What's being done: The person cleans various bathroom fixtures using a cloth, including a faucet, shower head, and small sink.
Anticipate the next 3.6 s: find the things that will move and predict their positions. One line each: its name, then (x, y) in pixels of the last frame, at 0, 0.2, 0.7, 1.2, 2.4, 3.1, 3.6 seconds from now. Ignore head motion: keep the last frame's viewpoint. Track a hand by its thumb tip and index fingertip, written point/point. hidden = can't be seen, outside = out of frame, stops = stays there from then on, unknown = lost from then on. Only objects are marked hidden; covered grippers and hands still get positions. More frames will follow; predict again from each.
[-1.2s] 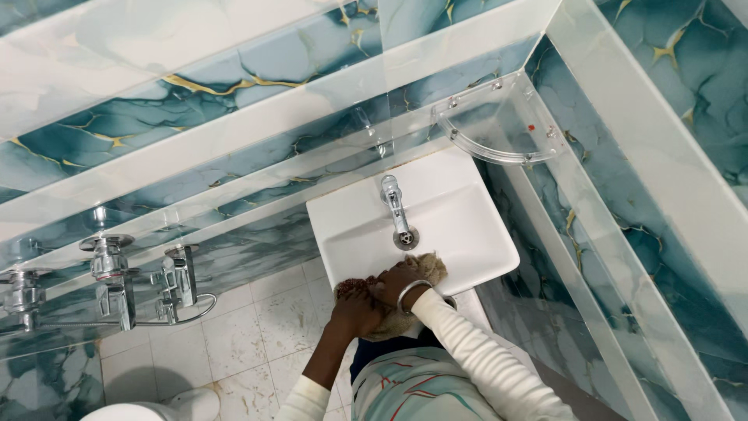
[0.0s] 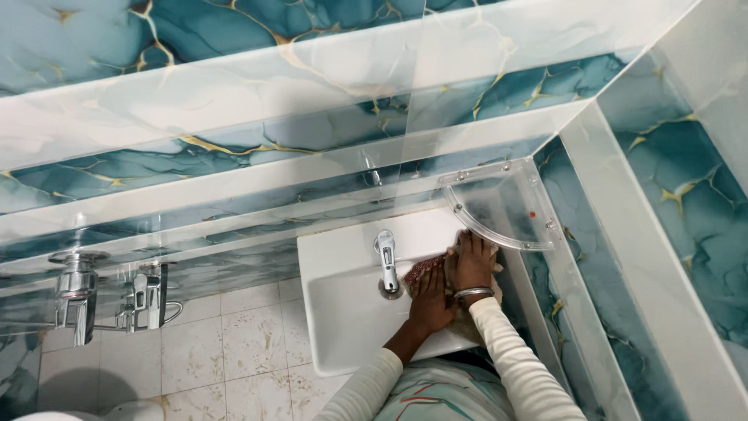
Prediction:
brown cleaning cloth: (456, 284) (471, 265) (449, 242) (433, 234) (380, 342) (392, 243) (398, 246)
left hand: (456, 304)/(440, 266) (454, 297)/(442, 276) (440, 263)/(428, 250) (443, 256)/(434, 233) (360, 332)/(354, 318) (393, 253)/(379, 234) (397, 250)/(381, 231)
right hand: (449, 250)/(463, 231) (436, 253)/(431, 233) (437, 230)/(441, 216) (439, 231)/(444, 215) (407, 339)/(401, 315) (399, 249)/(406, 226) (403, 244)/(404, 224)

